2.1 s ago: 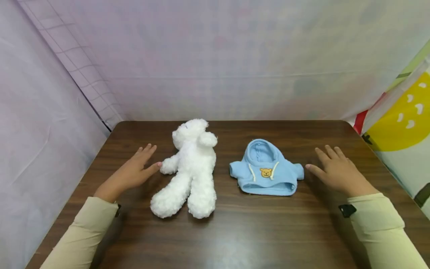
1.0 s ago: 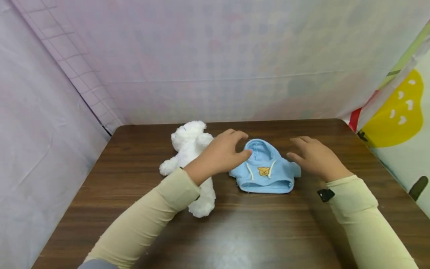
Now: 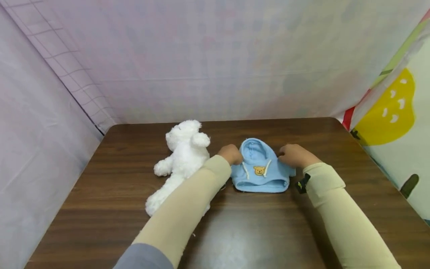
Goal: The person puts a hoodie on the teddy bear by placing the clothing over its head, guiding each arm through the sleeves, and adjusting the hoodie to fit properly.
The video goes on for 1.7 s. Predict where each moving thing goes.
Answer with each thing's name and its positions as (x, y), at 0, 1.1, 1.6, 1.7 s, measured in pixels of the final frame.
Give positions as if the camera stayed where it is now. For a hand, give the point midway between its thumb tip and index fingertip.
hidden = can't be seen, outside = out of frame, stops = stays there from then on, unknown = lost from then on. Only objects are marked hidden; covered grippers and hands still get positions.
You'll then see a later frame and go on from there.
light blue toy hoodie: (260, 167) (271, 148) (267, 136) (265, 134)
left hand: (242, 161) (257, 140) (250, 124) (247, 122)
right hand: (282, 155) (291, 136) (293, 125) (291, 123)

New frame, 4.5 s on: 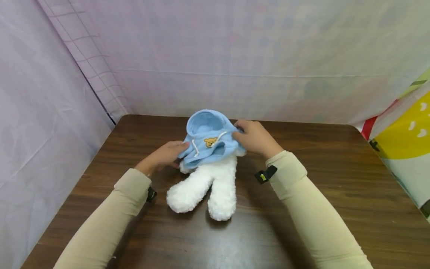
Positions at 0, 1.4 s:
white teddy bear: (212, 176) (247, 199)
light blue toy hoodie: (210, 139) (242, 154)
left hand: (197, 144) (220, 156)
right hand: (238, 133) (270, 145)

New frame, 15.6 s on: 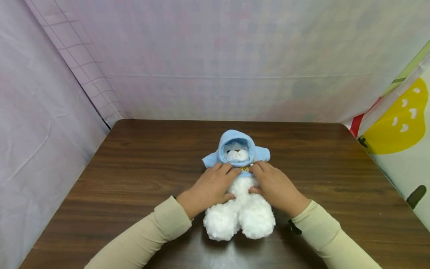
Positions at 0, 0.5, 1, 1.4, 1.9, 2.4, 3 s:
white teddy bear: (241, 196) (240, 195) (239, 192) (233, 179) (231, 172) (231, 173) (232, 176)
light blue toy hoodie: (238, 162) (238, 163) (236, 160) (233, 150) (231, 146) (231, 148) (233, 149)
left hand: (244, 182) (243, 181) (242, 178) (238, 167) stops
right hand: (255, 180) (254, 181) (251, 175) (247, 165) stops

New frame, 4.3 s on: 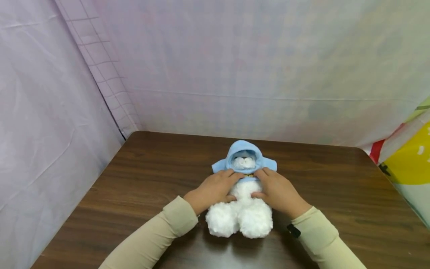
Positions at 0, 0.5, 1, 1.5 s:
light blue toy hoodie: hidden (245, 170) (242, 166) (239, 163)

